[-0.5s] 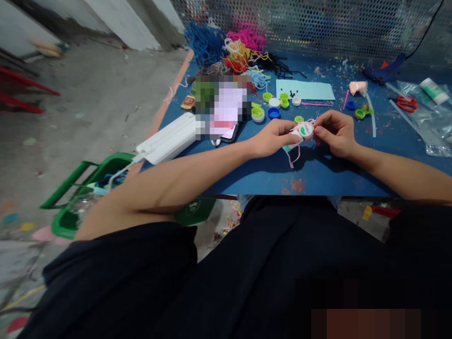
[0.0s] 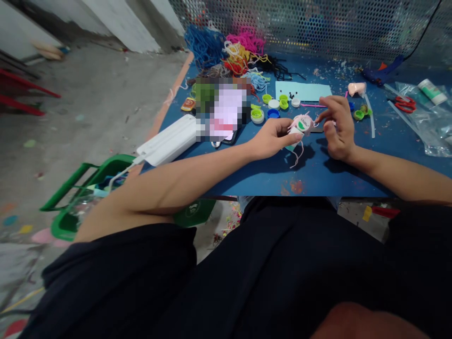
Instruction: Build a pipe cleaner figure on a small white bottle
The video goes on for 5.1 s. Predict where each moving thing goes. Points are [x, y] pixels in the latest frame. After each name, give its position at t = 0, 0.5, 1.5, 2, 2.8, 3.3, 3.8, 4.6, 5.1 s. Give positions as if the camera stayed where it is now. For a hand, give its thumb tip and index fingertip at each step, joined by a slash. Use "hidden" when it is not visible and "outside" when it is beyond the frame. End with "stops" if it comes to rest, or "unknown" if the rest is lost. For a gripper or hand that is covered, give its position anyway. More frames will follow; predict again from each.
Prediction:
small white bottle with pink yarn hair: [299, 129] [298, 124] [303, 152] [303, 153] [302, 152] [290, 154] [287, 154] [296, 154] [299, 156]
flat metal cutter blade: [316, 130] [316, 130] [312, 128] [304, 124] [307, 114] [305, 120] [286, 160] [319, 156] [321, 161]
left hand: [307, 139]/[299, 137] [305, 134]/[290, 137] [306, 175]/[299, 157] [298, 165]/[287, 153] [289, 137]/[287, 135] [298, 146]/[296, 144] [288, 113]/[286, 136] [278, 101]/[281, 119] [282, 107]/[282, 120]
right hand: [325, 126]/[313, 102] [302, 148]/[303, 100] [308, 132]/[305, 127] [315, 122]/[314, 128] [312, 115]/[310, 127] [309, 123]/[307, 130] [281, 176]/[299, 165] [300, 164]/[321, 161] [304, 167]/[322, 164]

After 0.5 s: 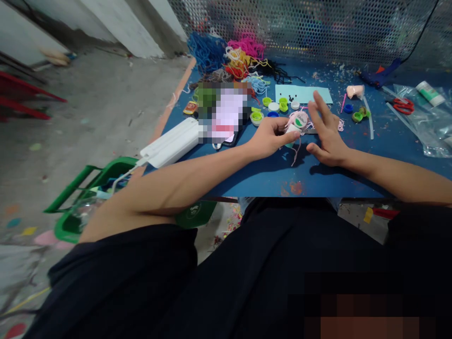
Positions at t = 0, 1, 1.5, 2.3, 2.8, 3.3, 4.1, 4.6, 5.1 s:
small white bottle with pink yarn hair: [297, 126] [302, 153] [302, 154] [302, 154] [289, 155] [286, 156] [295, 155] stops
flat metal cutter blade: [311, 133] [311, 130] [303, 126] [306, 117] [304, 122] [286, 162] [318, 157] [320, 162] [337, 125]
left hand: [304, 136]/[290, 139] [306, 176]/[299, 159] [297, 167]/[287, 155] [289, 139]/[286, 137] [297, 147]/[295, 145] [287, 116]/[286, 138] [278, 104]/[281, 122] [281, 109]/[282, 123] [280, 142]/[287, 132]
right hand: [301, 149]/[302, 102] [307, 134]/[305, 129] [314, 124]/[313, 130] [311, 117]/[309, 129] [308, 125]/[307, 132] [281, 177]/[299, 166] [299, 165]/[320, 163] [303, 168]/[321, 165] [315, 130]/[320, 145]

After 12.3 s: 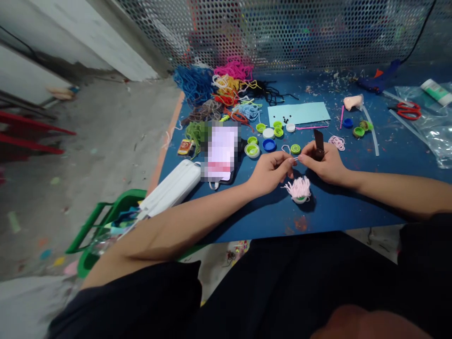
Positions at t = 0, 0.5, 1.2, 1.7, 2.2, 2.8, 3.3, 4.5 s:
flat metal cutter blade: [319, 144] [302, 142] [302, 148] [301, 150] [295, 155] [292, 155] [314, 152] [323, 151]
left hand: [300, 159]/[293, 168] [286, 146]/[284, 158] [290, 149]/[285, 161] [297, 155]/[290, 164] [294, 158]/[290, 167] [293, 163]/[285, 174] [293, 162]/[288, 174] [289, 157]/[291, 158]
right hand: [293, 160]/[302, 160] [305, 146]/[305, 146] [304, 149]/[302, 150] [303, 151]/[303, 152] [300, 157]/[301, 157] [297, 154]/[301, 157] [294, 164]/[300, 164] [304, 151]/[306, 155]

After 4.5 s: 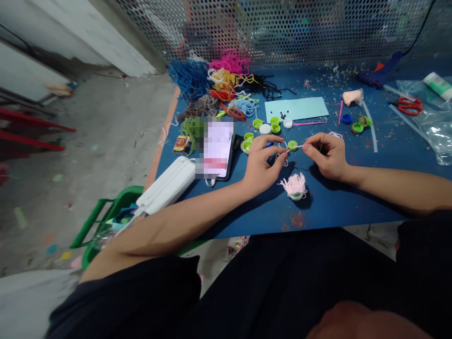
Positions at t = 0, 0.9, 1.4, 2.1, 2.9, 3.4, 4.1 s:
small white bottle with pink yarn hair: [295, 186] [295, 186] [295, 186] [295, 186] [291, 172] [288, 167] hidden
flat metal cutter blade: [320, 147] [329, 146] [320, 148] [308, 135] [312, 156] stops
blue hot glue gun: [378, 73] [378, 73] [378, 73] [378, 73] [378, 73] [376, 81] outside
left hand: [286, 153]/[288, 155] [288, 157]/[287, 150] [287, 152]/[285, 143] [285, 166]/[288, 170] [293, 184]/[292, 179] [291, 179]/[292, 169] unknown
right hand: [301, 147]/[303, 151] [311, 139]/[310, 146] [299, 147]/[303, 152] [294, 151]/[297, 143] [337, 103]/[329, 98] [383, 82]/[378, 70] outside

